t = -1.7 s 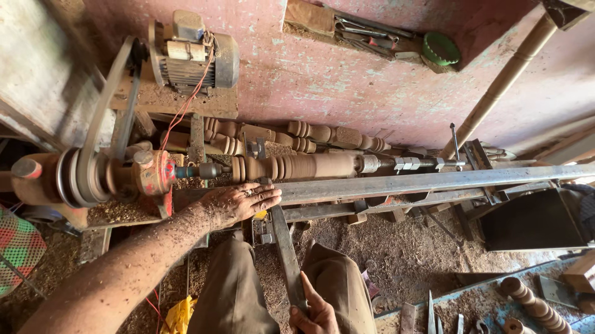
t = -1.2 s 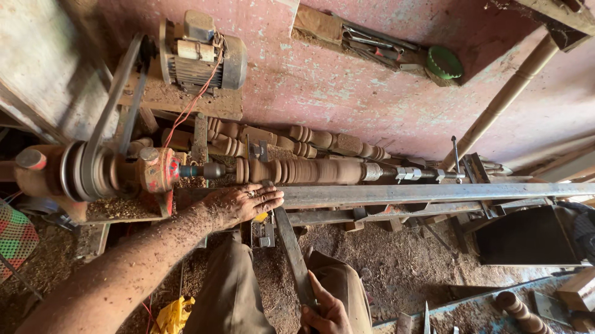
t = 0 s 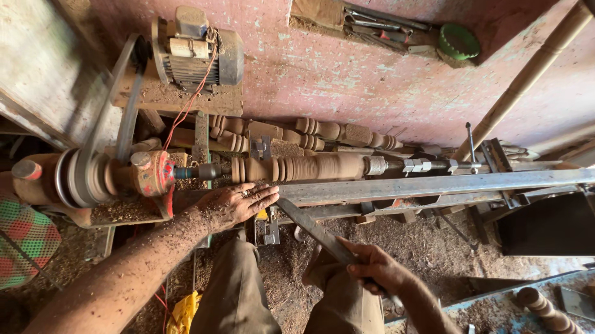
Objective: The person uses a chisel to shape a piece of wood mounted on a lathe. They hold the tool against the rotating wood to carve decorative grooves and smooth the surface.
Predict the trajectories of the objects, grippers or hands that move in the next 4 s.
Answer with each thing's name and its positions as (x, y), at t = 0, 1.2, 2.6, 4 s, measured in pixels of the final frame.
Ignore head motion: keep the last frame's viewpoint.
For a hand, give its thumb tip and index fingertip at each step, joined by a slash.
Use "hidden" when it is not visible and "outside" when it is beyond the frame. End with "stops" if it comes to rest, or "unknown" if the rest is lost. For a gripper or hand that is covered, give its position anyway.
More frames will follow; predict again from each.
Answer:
long flat dark steel chisel: (319, 234) (369, 314) (321, 266) hidden
left hand: (253, 209)/(278, 195) (228, 293)/(208, 305) (275, 215)/(316, 211) (411, 176)/(399, 170)
right hand: (350, 270)/(337, 240) outside (312, 321)/(331, 280) (330, 312)/(347, 281)

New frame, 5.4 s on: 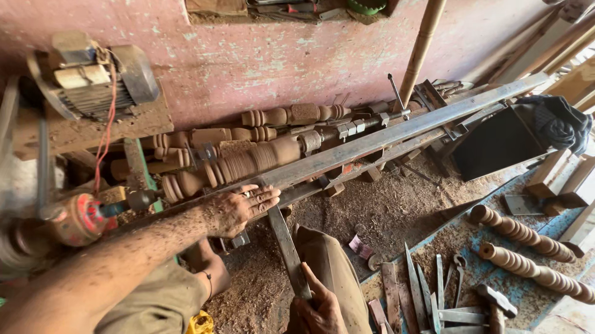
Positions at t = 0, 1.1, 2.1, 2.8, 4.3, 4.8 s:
long flat dark steel chisel: (288, 249) (304, 228) (306, 230) (301, 232) (281, 243) (279, 245)
left hand: (243, 211)/(275, 198) (261, 200)/(276, 182) (262, 200)/(279, 182) (252, 192)/(279, 183) (230, 205)/(255, 195) (232, 207)/(254, 195)
right hand: (300, 300)/(305, 265) (328, 273)/(324, 243) (331, 276)/(327, 244) (325, 281)/(324, 249) (305, 295)/(304, 258) (299, 296)/(298, 259)

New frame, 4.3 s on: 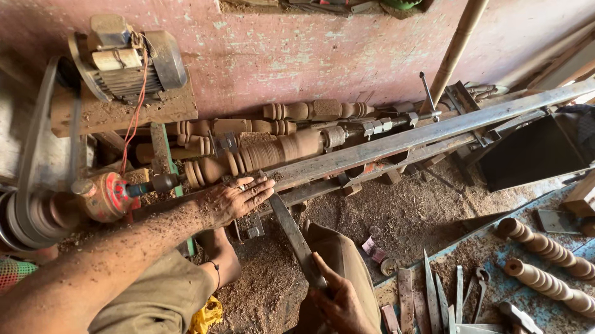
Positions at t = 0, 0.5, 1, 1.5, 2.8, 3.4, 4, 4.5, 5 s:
long flat dark steel chisel: (296, 238) (294, 240) (296, 244) (293, 239) (284, 243) (296, 240) (296, 238) (291, 242) (286, 242)
left hand: (248, 196)/(273, 188) (250, 198)/(273, 188) (253, 197)/(276, 190) (245, 196)/(277, 188) (234, 199)/(268, 184) (238, 198)/(270, 185) (245, 200)/(268, 186) (247, 202)/(267, 186) (242, 202)/(265, 185)
right hand: (316, 293)/(318, 255) (311, 293)/(312, 256) (307, 298)/(312, 260) (304, 298)/(309, 260) (291, 298)/(301, 261) (313, 291)/(314, 252) (318, 291)/(315, 252) (308, 297)/(309, 257) (300, 297)/(304, 261)

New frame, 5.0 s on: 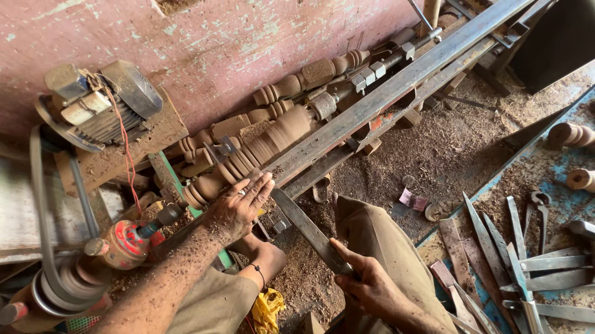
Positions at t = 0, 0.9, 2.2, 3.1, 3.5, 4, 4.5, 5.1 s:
long flat dark steel chisel: (310, 229) (323, 221) (326, 217) (323, 224) (330, 215) (329, 213) (324, 219) (327, 214)
left hand: (253, 203)/(269, 179) (264, 194)/(283, 173) (262, 199)/(282, 176) (263, 197)/(286, 175) (264, 194)/(287, 174) (265, 193)/(284, 172) (260, 197)/(285, 176) (257, 196)/(283, 173)
right hand: (340, 279)/(335, 241) (358, 269)/(349, 231) (362, 263)/(355, 229) (354, 274)/(347, 241) (370, 257)/(364, 227) (372, 259)/(361, 227) (359, 268)/(352, 236) (367, 260)/(358, 226)

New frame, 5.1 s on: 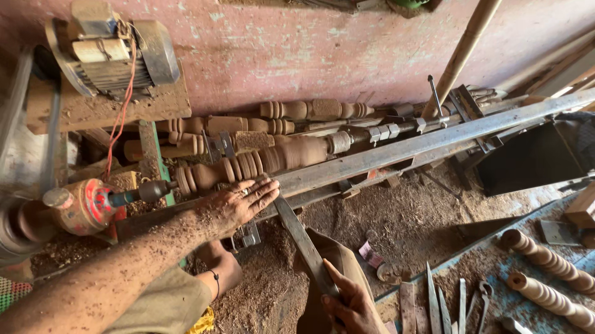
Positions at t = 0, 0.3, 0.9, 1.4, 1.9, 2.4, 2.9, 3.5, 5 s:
long flat dark steel chisel: (304, 244) (296, 251) (295, 248) (277, 257) (266, 264) (260, 258) (274, 256) (288, 250) (278, 258)
left hand: (243, 204)/(277, 190) (250, 204)/(271, 196) (248, 206)/(269, 193) (240, 212)/(263, 194) (246, 212)/(265, 193) (242, 213)/(263, 189) (244, 216)/(267, 192) (244, 212)/(267, 192) (246, 209)/(262, 194)
right hand: (326, 301)/(326, 265) (314, 311)/(317, 277) (316, 305)/(317, 270) (290, 319)/(293, 282) (273, 326)/(283, 285) (259, 323)/(273, 280) (288, 324)/(292, 283) (316, 308)/(315, 266) (291, 322)/(293, 280)

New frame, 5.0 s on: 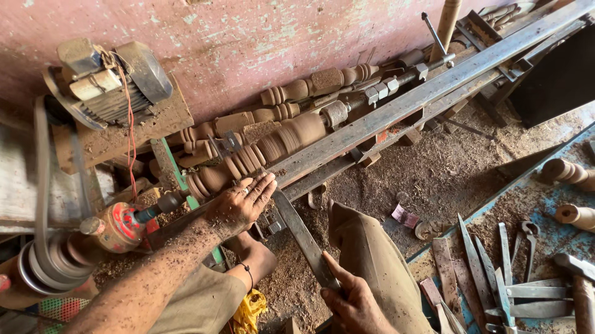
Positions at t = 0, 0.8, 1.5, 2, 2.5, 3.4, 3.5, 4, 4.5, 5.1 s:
long flat dark steel chisel: (304, 238) (472, 299) (437, 319) (432, 276) stops
narrow blue-tinted chisel with pale handle: (506, 306) (506, 306) (506, 306) (507, 314) (292, 226) (285, 208) (281, 210) (263, 226) (271, 231) (261, 220)
left hand: (261, 199)/(272, 181) (294, 266)/(312, 250) unknown
right hand: (327, 294)/(322, 256) outside outside (497, 314)/(501, 296) (298, 235)/(294, 211) (293, 219)/(285, 201) (289, 221)/(284, 203) (262, 234)/(264, 209) (271, 253)/(278, 218) (255, 242)/(264, 212)

